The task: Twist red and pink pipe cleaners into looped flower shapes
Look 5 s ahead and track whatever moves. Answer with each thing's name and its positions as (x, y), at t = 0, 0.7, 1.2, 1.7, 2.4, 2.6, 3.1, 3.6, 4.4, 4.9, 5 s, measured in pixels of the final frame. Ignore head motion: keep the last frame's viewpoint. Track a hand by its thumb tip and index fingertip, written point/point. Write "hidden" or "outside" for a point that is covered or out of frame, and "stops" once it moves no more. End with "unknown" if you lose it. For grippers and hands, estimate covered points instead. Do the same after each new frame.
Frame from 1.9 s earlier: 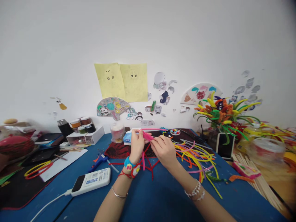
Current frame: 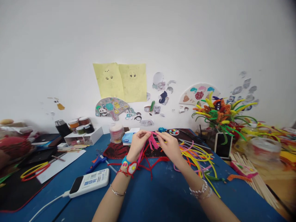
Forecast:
hot pink pipe cleaner petal: (152, 140) (149, 140) (151, 140) (151, 143) (154, 145) (154, 145) (149, 141) (147, 142) (155, 155) (163, 147) (163, 147)
left hand: (151, 133)/(151, 134) (149, 132)/(150, 132) (150, 132)/(156, 138) (150, 132)/(155, 139) (153, 141)/(156, 143) (153, 141)/(156, 140) (147, 130)/(152, 135) (146, 133)/(150, 137) (159, 157)/(155, 164) (162, 146)/(162, 153) (161, 144)/(162, 151)
right hand: (160, 137)/(154, 132) (150, 142)/(145, 140) (150, 143)/(146, 146) (150, 149)/(149, 158) (159, 149)/(164, 158) (159, 149)/(165, 158) (150, 146)/(153, 154) (149, 147)/(153, 154) (158, 154)/(159, 158) (163, 141)/(161, 142) (163, 140)/(161, 142)

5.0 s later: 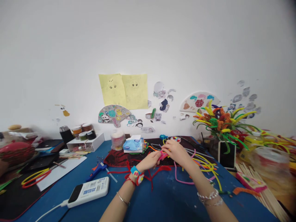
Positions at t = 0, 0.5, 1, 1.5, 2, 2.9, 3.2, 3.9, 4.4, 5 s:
hot pink pipe cleaner petal: (163, 155) (154, 147) (159, 149) (165, 167) (159, 156) (157, 162) (156, 150) (157, 164) (157, 156) (156, 150)
left hand: (162, 152)/(162, 159) (153, 144)/(154, 149) (157, 147)/(156, 152) (163, 167)/(162, 172) (159, 156)/(160, 161) (157, 163)/(157, 167) (155, 149)/(156, 154) (155, 165)/(154, 168) (158, 158)/(157, 160) (155, 152)/(157, 155)
right hand: (163, 148)/(162, 150) (158, 147)/(156, 146) (160, 155)/(160, 158) (165, 164)/(165, 166) (162, 155)/(160, 159) (159, 161)/(161, 165) (157, 153)/(156, 155) (160, 163)/(158, 166) (160, 156)/(160, 159) (158, 153)/(156, 153)

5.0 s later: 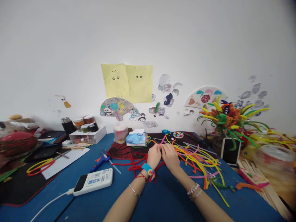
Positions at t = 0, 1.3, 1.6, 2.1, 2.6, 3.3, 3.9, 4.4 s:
hot pink pipe cleaner petal: (161, 144) (161, 140) (164, 139) (162, 140) (163, 139) (159, 140) (157, 143) (159, 140)
left hand: (159, 146)/(161, 149) (161, 143)/(162, 146) (164, 141)/(163, 150) (161, 141)/(162, 145) (161, 137)/(162, 144) (158, 137)/(159, 136) (158, 136)/(157, 140) (160, 136)/(161, 138)
right hand: (163, 147)/(161, 147) (163, 144)/(162, 142) (165, 142)/(163, 141) (165, 138)/(163, 137) (169, 138)/(166, 136) (160, 145)/(155, 148) (159, 151)/(158, 153) (160, 144)/(157, 137)

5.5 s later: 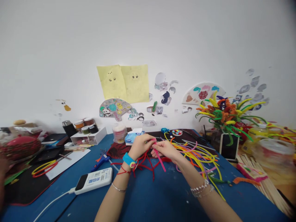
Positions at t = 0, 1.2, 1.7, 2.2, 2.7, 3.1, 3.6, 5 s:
hot pink pipe cleaner petal: (155, 147) (162, 140) (163, 140) (160, 144) (165, 146) (162, 147) (160, 145) (156, 144)
left hand: (155, 141)/(157, 141) (163, 141)/(163, 150) (161, 137)/(161, 137) (160, 138)/(161, 139) (160, 141)/(162, 141) (159, 141)/(158, 145) (158, 140)/(158, 141) (158, 141)/(158, 147)
right hand: (152, 145)/(151, 150) (164, 136)/(163, 135) (164, 137)/(161, 135) (162, 139)/(160, 140) (163, 140)/(161, 139) (162, 141)/(161, 142) (160, 140)/(160, 141) (160, 141)/(157, 139)

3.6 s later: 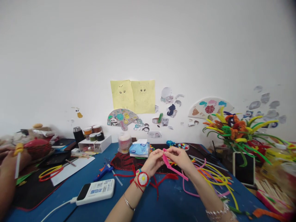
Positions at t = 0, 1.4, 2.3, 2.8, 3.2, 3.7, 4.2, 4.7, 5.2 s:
hot pink pipe cleaner petal: (166, 158) (162, 156) (161, 162) (159, 159) (164, 154) (165, 156) (162, 157) (159, 161) (164, 162)
red pipe cleaner petal: (170, 176) (170, 176) (170, 176) (170, 176) (170, 176) (170, 176) (170, 176) (165, 163) (169, 160)
left hand: (164, 152)/(164, 154) (163, 154)/(164, 160) (160, 161)/(159, 164) (160, 162)/(157, 166) (165, 157)/(165, 162) (165, 160)/(167, 166) (163, 158)/(163, 161) (162, 162)/(162, 163) (165, 162)/(167, 163)
right hand: (166, 152)/(166, 153) (166, 154)/(163, 152) (164, 162)/(166, 165) (164, 159)/(167, 163) (164, 154)/(162, 156) (165, 155)/(163, 155) (165, 161)/(161, 159) (170, 166)/(166, 164) (169, 163)/(166, 157)

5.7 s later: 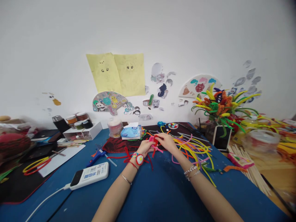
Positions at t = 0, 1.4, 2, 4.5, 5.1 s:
hot pink pipe cleaner petal: (152, 140) (153, 141) (159, 137) (163, 159) (163, 159)
red pipe cleaner petal: (156, 143) (157, 145) (163, 139) (161, 151) (161, 151)
light pink pipe cleaner: hidden hidden hidden (166, 138) (171, 133)
left hand: (156, 143)/(157, 143) (160, 148)/(160, 150) (154, 151)/(156, 157) (208, 213)/outside (168, 141)/(169, 134)
right hand: (157, 138)/(154, 136) (158, 137)/(156, 136) (162, 133)/(159, 131) (178, 141)/(175, 142) (177, 128)/(179, 131)

